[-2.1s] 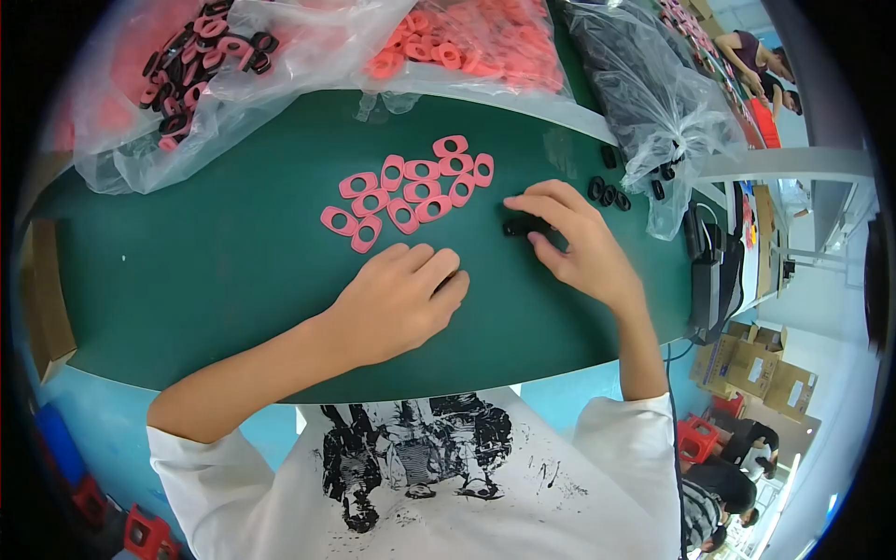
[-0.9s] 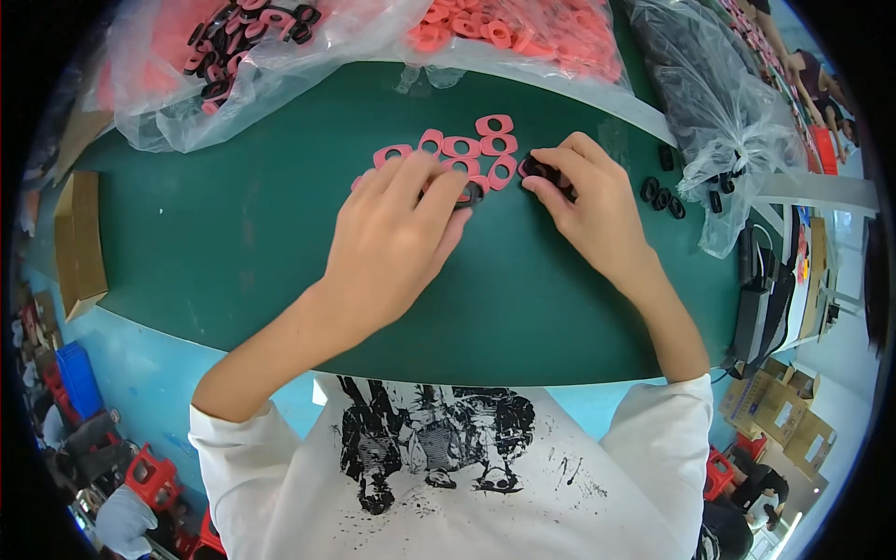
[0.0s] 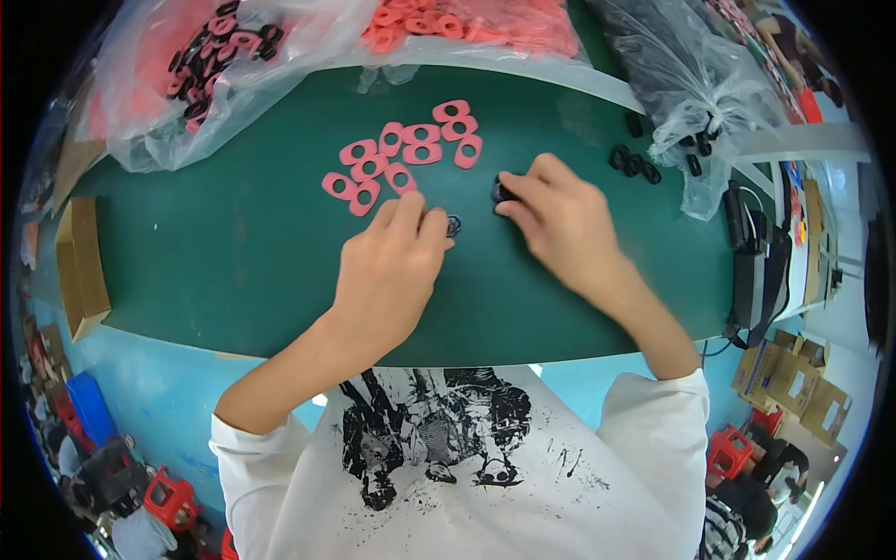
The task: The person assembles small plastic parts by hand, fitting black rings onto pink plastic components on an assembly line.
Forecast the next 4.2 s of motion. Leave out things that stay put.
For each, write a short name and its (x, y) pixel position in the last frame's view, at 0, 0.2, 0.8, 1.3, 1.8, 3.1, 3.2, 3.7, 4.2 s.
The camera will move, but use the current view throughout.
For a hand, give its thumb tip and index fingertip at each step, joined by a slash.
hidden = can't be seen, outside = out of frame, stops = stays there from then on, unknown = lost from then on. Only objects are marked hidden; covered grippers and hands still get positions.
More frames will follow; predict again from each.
black oval ring: (452, 225) (451, 224) (447, 268) (444, 281) (446, 279) (442, 284) (442, 282) (438, 280) (433, 278)
black oval ring: hidden hidden (582, 185) (473, 258) (451, 254) (472, 164) (471, 163) (485, 162) hidden
black oval ring: hidden hidden hidden hidden hidden hidden hidden (672, 197) (642, 190)
left hand: (440, 245)/(432, 229) (438, 240)/(428, 226) (434, 284)/(432, 264) (442, 298)/(423, 287) (442, 297)/(433, 273) (439, 297)/(426, 282) (438, 297)/(425, 282) (480, 247)/(490, 208) (601, 111)/(614, 97)
right hand: (503, 211)/(502, 181) (508, 213)/(512, 175) (582, 204)/(592, 152) (480, 282)/(480, 256) (485, 271)/(470, 263) (510, 168)/(503, 165) (505, 164)/(501, 158) (490, 167)/(491, 141) (626, 186)/(629, 158)

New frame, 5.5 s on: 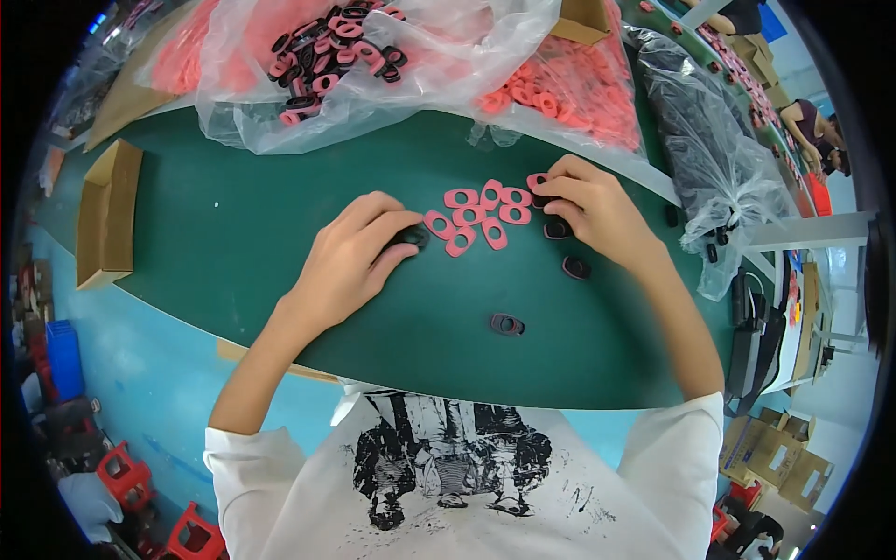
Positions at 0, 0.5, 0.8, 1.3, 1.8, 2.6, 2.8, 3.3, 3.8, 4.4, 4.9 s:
black oval ring: (410, 237) (443, 228) (450, 234) (441, 234) (432, 234) (424, 241) (425, 242) (423, 252) (426, 251) (412, 283) hidden
black oval ring: (672, 216) (672, 216) (672, 216) (672, 216) (667, 215) (623, 206) (588, 176) (547, 204) (543, 206) (563, 173) (582, 200)
pink oval plate: (538, 181) (538, 181) (538, 181) (538, 181) (538, 181) (538, 181) (538, 181) (536, 193) (533, 196) (559, 172) hidden
left hand: (409, 246)/(414, 221) (431, 236)/(440, 218) (434, 246)/(443, 227) (416, 237)/(431, 225) (406, 247)/(417, 226) (409, 259)/(419, 236) (405, 267)/(420, 238) (414, 278)/(422, 247) (416, 280)/(423, 251) (408, 320)/(415, 281) (430, 343)/(443, 319)
right hand: (553, 211)/(540, 191) (550, 210)/(544, 191) (546, 211)/(538, 188) (558, 210)/(551, 185) (671, 224)/(678, 208) (636, 209)/(611, 172) (583, 194)/(582, 157) (558, 217)/(537, 188) (566, 206)/(535, 189) (567, 189)/(557, 164) (587, 212)/(595, 187)

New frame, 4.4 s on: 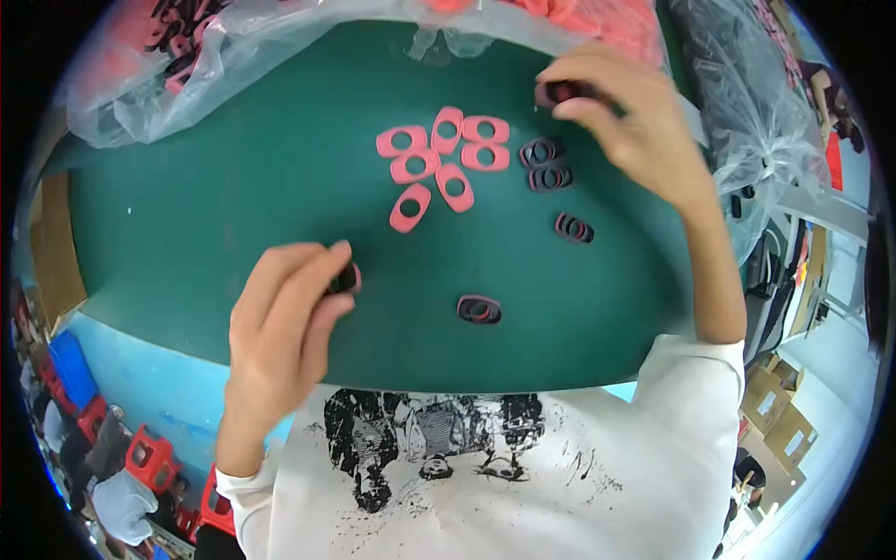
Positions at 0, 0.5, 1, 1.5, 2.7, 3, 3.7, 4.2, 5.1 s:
black oval ring: (563, 92) (593, 131) (546, 160) (547, 148) hidden hidden hidden hidden hidden
handful of pink and black assembled parts: hidden hidden hidden hidden (574, 227) (445, 192) (380, 155) (358, 162) outside
left hand: (355, 313)/(351, 270) (390, 328)/(399, 305) (477, 328)/(505, 294) (460, 322)/(502, 290) (534, 266)/(576, 245) (479, 227)/(487, 189) (405, 145)/(394, 97) (398, 150)/(389, 120) outside
right hand: (567, 116)/(554, 81) (595, 148)/(608, 116) (556, 178)/(545, 143) (552, 156)/(537, 124) (581, 216)/(577, 189) (585, 192)/(567, 170) (387, 173)/(391, 69) (361, 212)/(337, 104) unknown

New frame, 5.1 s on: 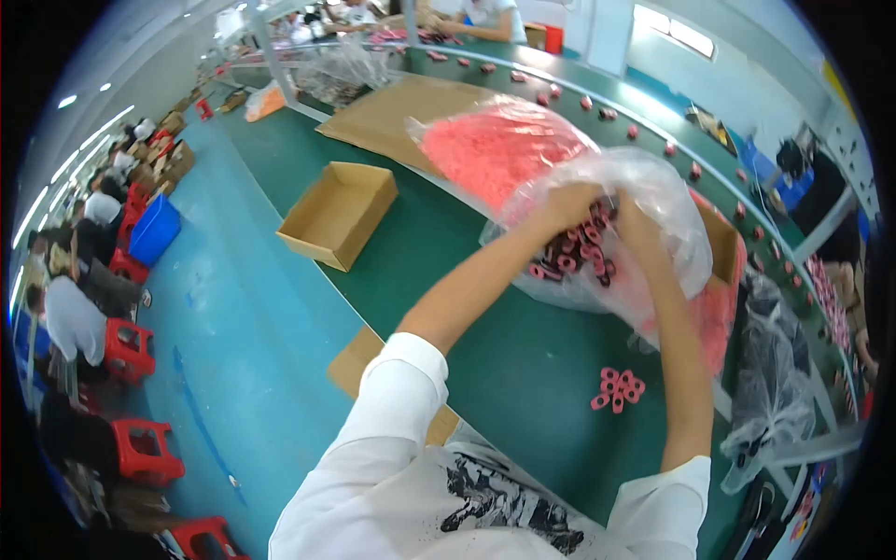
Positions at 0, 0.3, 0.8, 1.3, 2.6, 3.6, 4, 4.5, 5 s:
handful of pink oval plates: hidden hidden hidden hidden (663, 347) (639, 394) (655, 417) stops
left hand: (582, 200)/(587, 190) (594, 334)/(615, 310) (590, 412)/(629, 369) (652, 310)/(661, 288) (627, 329)/(626, 323) (573, 398)/(606, 371) (625, 351)/(639, 339) (614, 350)/(610, 334) (618, 356)/(622, 340)
right hand: (608, 207)/(607, 183) (672, 345)/(676, 323) (643, 404)/(659, 381) (673, 334)/(674, 314) (652, 348)/(664, 333) (633, 406)/(649, 374) (639, 362)/(640, 352) (640, 357)/(642, 344) (647, 359)/(644, 355)

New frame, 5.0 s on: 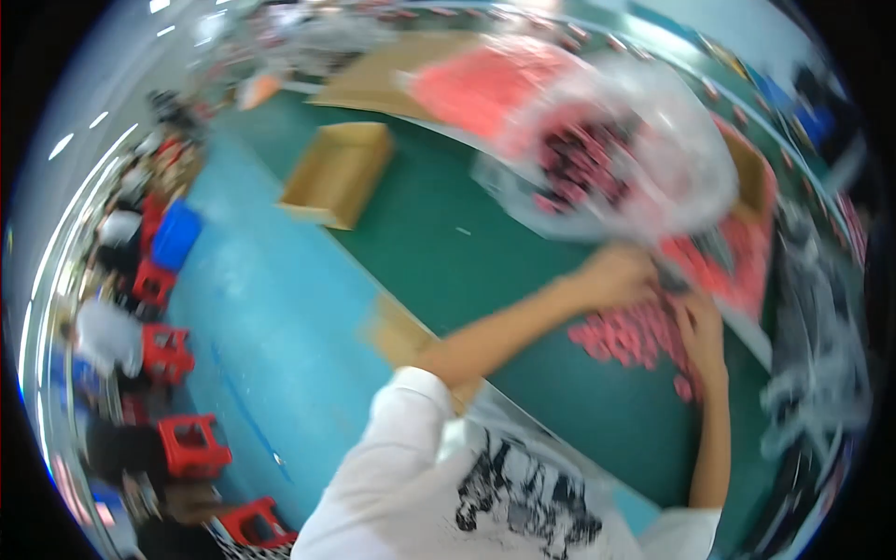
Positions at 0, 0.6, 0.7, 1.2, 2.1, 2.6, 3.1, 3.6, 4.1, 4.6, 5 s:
pink oval plate: hidden hidden hidden hidden hidden hidden hidden hidden hidden (594, 358) (571, 362)
pink oval plate: hidden hidden hidden hidden hidden hidden hidden hidden (584, 354) (571, 355) (566, 363)
left hand: (648, 302)/(651, 283) (621, 294)/(633, 278) (616, 294)/(624, 276) (605, 295)/(617, 277) (629, 291)/(635, 286) (636, 277)/(636, 264) (645, 295)/(647, 289) (626, 310)/(634, 306) (577, 345)/(593, 335) (566, 366)/(581, 349) (545, 380)/(557, 362)
right hand: (679, 306)/(676, 301) (681, 312)/(682, 301) (679, 325)/(683, 312) (676, 331)/(685, 322) (644, 306)/(648, 298) (641, 309)/(648, 302) (651, 319)/(655, 314) (686, 332)/(686, 319) (643, 386)/(647, 371) (595, 376)/(602, 363) (588, 397)/(599, 381)

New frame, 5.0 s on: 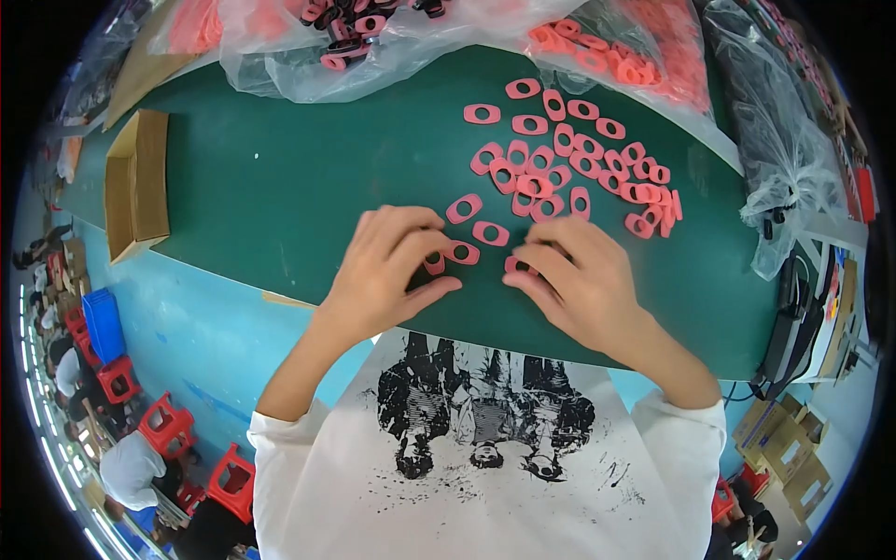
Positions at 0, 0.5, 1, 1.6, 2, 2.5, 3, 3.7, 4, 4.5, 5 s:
pink oval plate: (515, 265) (500, 258) (495, 272) (502, 273) (502, 273) (502, 273) (502, 273) (502, 273) (502, 273) hidden hidden
pink oval plate: hidden hidden (537, 183) (537, 184) (561, 265) (560, 264) (560, 264) (560, 264) (560, 264) hidden hidden
pink oval plate: (638, 225) (638, 225) (638, 225) (638, 225) (638, 225) (629, 232) (622, 243) (600, 272) stops
pink oval plate: (461, 252) (429, 259) (427, 261) (427, 261) (427, 261) (427, 261) (427, 261) (427, 261) (427, 261) hidden hidden
left hand: (448, 278)/(448, 254) (440, 263)/(449, 233) (484, 213)/(489, 199) (489, 201)/(487, 179) (506, 163)/(512, 154) (484, 139)/(483, 132) (473, 140)/(489, 118) (594, 172)/(609, 156) (594, 171)/(596, 157) (603, 257)/(617, 242) (592, 243)/(605, 236)
right hand: (513, 279)/(519, 257) (510, 277)/(510, 262) (507, 281)/(505, 264) (547, 197)/(546, 178) (576, 269)/(578, 256) (630, 251)/(638, 240) (617, 263)/(620, 242) (613, 268)/(617, 259) (634, 204)/(640, 187) (615, 265)/(622, 254) (632, 262)/(643, 247)

